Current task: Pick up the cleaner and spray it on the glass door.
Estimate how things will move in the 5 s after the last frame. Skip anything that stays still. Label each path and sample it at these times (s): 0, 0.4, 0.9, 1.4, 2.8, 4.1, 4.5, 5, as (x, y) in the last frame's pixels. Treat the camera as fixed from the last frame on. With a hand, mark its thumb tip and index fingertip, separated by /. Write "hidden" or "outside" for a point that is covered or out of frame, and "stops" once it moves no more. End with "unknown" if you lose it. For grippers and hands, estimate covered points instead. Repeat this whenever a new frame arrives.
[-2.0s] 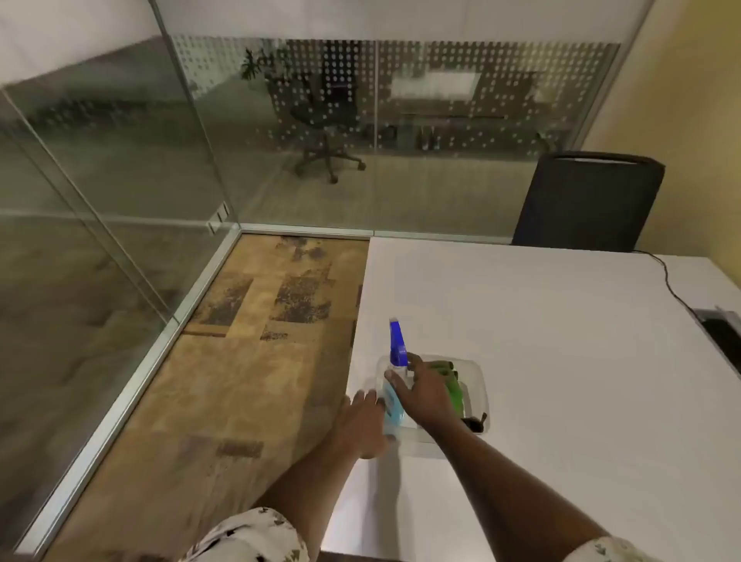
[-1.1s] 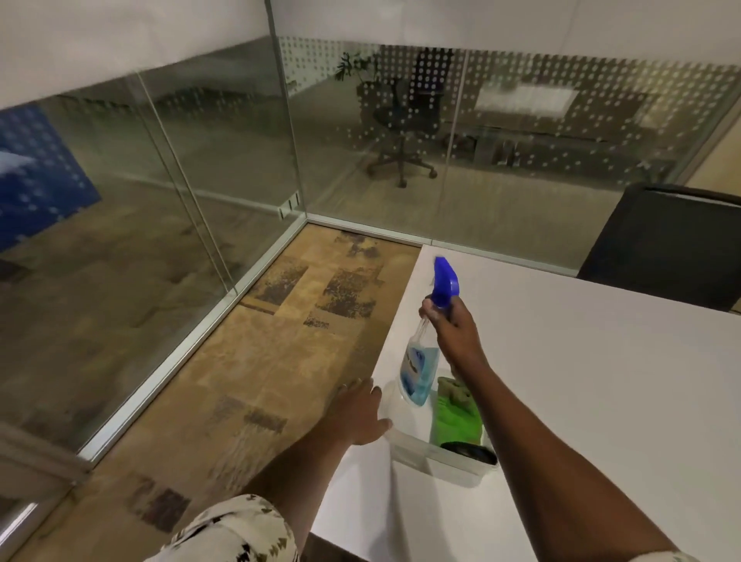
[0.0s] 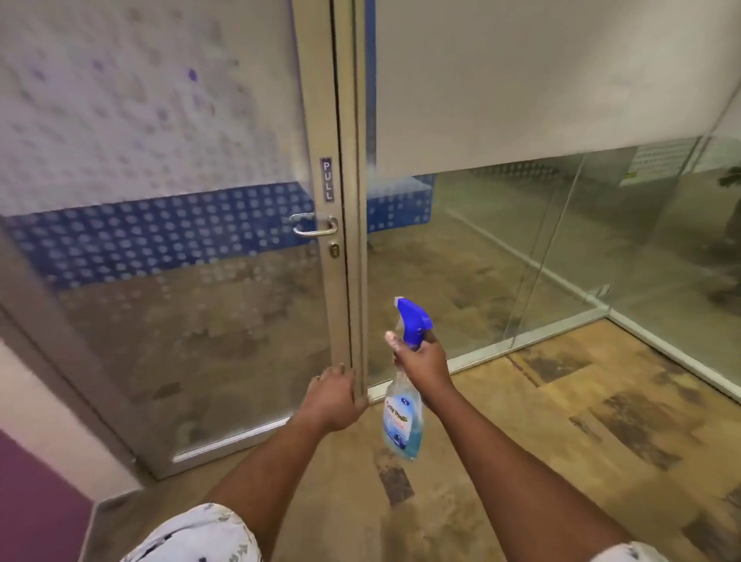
spray bottle with blue nozzle: (406, 382) (301, 348) (243, 325) (204, 235) (212, 28) (227, 143) (253, 182) (191, 215)
left hand: (370, 396)/(350, 370) (272, 354)/(253, 338) (212, 302)/(190, 286) (161, 201)/(139, 175) (68, 37)/outside (117, 113)/(78, 78) (168, 147)/(133, 115) (138, 193)/(96, 167)
right hand: (387, 336)/(397, 336) (278, 315)/(280, 309) (215, 295)/(224, 292) (175, 194)/(186, 198) outside (210, 82)/(219, 97) (223, 133)/(230, 143) (140, 168)/(156, 179)

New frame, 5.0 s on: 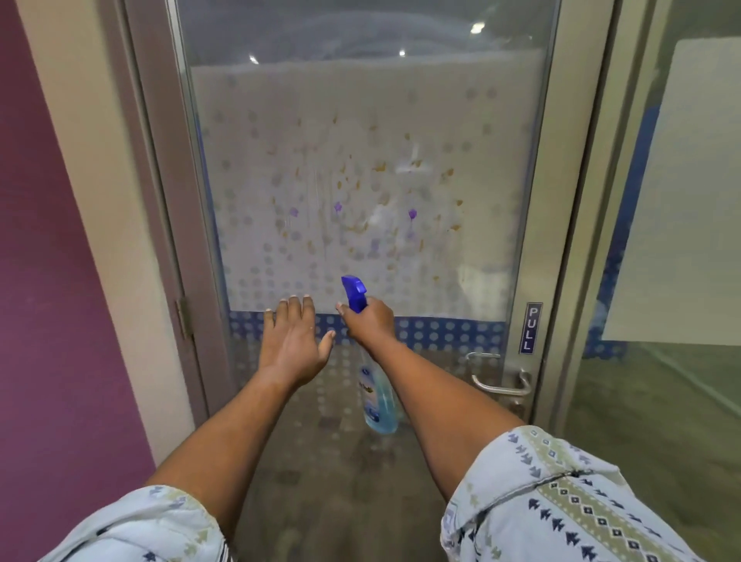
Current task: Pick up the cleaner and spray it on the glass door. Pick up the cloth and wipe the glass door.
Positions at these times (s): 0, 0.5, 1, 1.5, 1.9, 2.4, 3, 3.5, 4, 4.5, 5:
spray bottle with blue nozzle: (370, 359) (410, 478) outside hidden hidden hidden hidden hidden hidden hidden hidden
left hand: (330, 330)/(303, 297) (379, 426)/(355, 376) outside unknown
right hand: (339, 304)/(349, 316) (393, 391)/(400, 402) outside unknown

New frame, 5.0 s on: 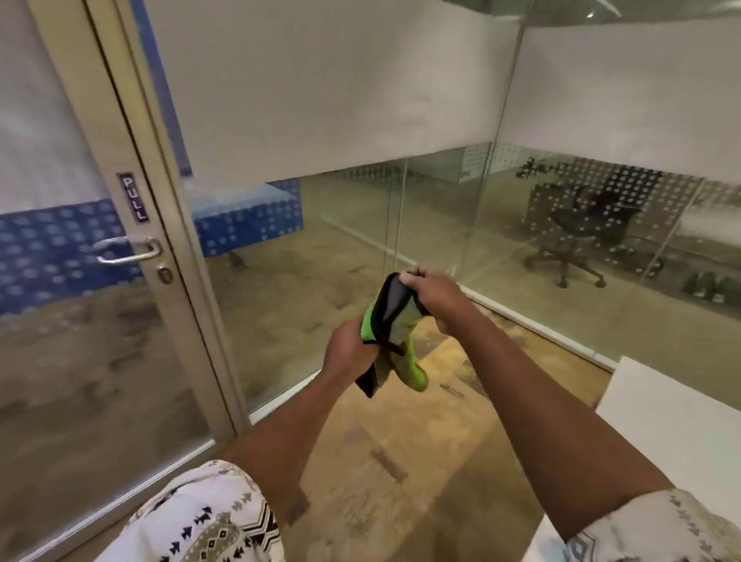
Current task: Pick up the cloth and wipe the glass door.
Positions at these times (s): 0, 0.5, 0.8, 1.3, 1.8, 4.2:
green cloth with black trim: (391, 331) (163, 420) (55, 412) outside outside outside
left hand: (375, 343)/(379, 332) (150, 380)/(152, 389) (21, 408)/(32, 399) outside outside outside
right hand: (401, 277)/(397, 284) (130, 362)/(179, 333) outside/(45, 370) (5, 348)/outside outside outside

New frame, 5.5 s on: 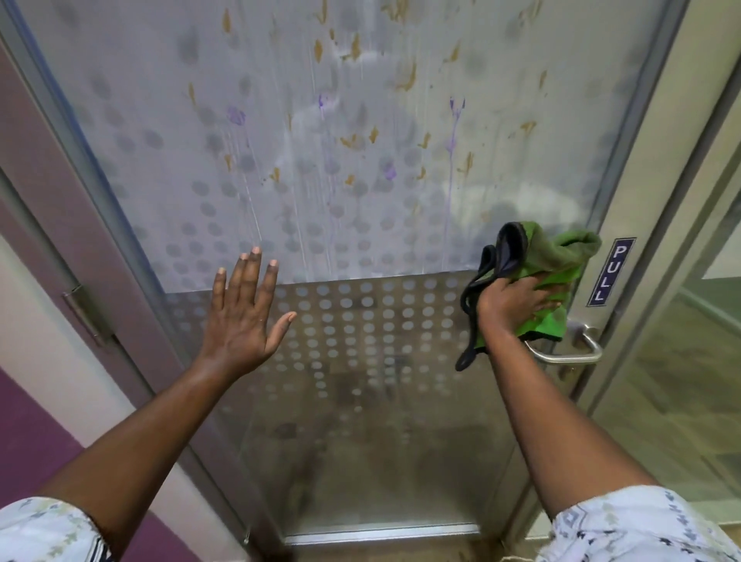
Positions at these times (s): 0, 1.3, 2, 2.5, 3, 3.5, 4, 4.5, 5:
green cloth with black trim: (529, 284) (234, 271) (510, 245) (542, 165) (553, 195) (490, 188) (534, 21) (439, 211) (464, 91)
left hand: (288, 309)/(266, 260) (129, 246)/(78, 194) (245, 226)/(206, 166) (261, 229)/(211, 166) (262, 229)/(210, 164) (269, 229)/(210, 167) stops
right hand: (507, 277)/(550, 276) (216, 305)/(178, 263) (484, 267)/(502, 217) (495, 127)/(579, 119) (502, 186)/(531, 138) (444, 203)/(461, 138) outside (418, 224)/(384, 213) (403, 107)/(426, 22)

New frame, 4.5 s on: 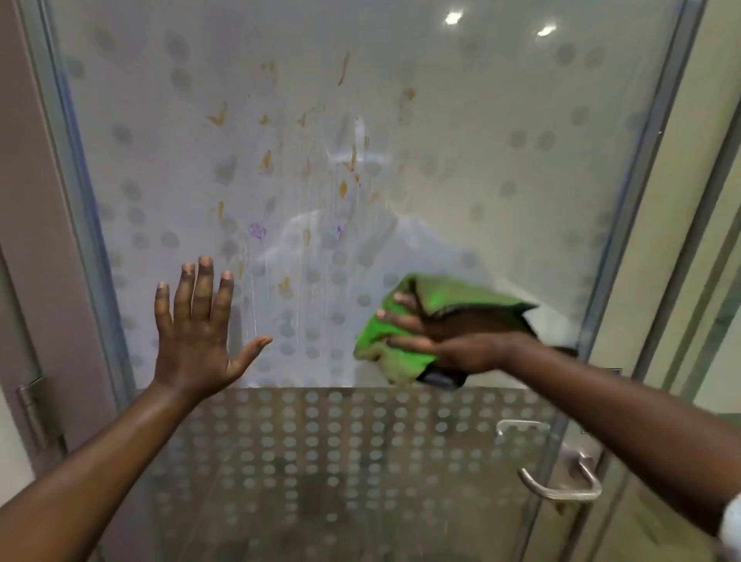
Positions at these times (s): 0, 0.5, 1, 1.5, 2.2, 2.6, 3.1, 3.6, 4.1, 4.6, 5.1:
green cloth with black trim: (440, 330) (468, 232) (437, 284) (408, 154) (470, 79) (400, 282) (524, 143) (584, 231) (506, 370) (326, 383) (186, 372)
left hand: (265, 332)/(222, 268) (267, 330)/(223, 268) (260, 329)/(221, 267) (262, 329)/(221, 269) (255, 329)/(220, 268) (259, 328)/(222, 270) (266, 323)/(222, 270) (264, 324)/(222, 269) (258, 322)/(220, 269) (156, 304)/(121, 249) (81, 308)/(63, 257)
right hand: (419, 340)/(386, 326) (412, 237)/(437, 177) (417, 303)/(385, 271) (349, 171)/(366, 92) (418, 99)/(401, 36) (368, 296)/(353, 247) (477, 157)/(463, 108) (562, 219)/(609, 196) (497, 354)/(540, 363) (293, 367)/(354, 356) (149, 412)/(137, 341)

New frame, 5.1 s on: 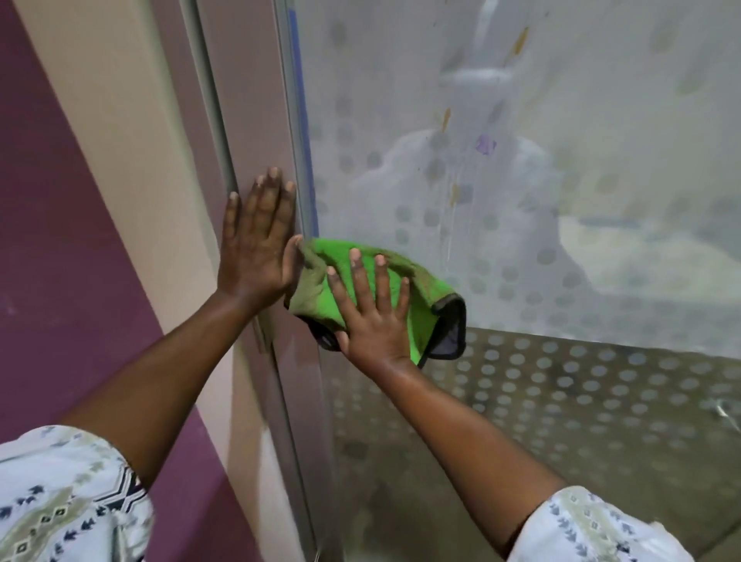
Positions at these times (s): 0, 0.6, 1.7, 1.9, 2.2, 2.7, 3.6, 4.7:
green cloth with black trim: (374, 301) (549, 201) (479, 169) outside outside (380, 221) (344, 231) outside
left hand: (293, 233)/(281, 182) (301, 226)/(275, 173) (318, 117)/(275, 52) (317, 117)/(273, 52) (311, 116)/(273, 54) (270, 131)/(248, 63) (264, 129)/(247, 62) (268, 123)/(249, 59)
right hand: (341, 334)/(336, 268) (507, 233)/(489, 181) (468, 195)/(424, 174) outside (404, 11)/outside (356, 242)/(328, 211) (314, 261)/(298, 207) outside

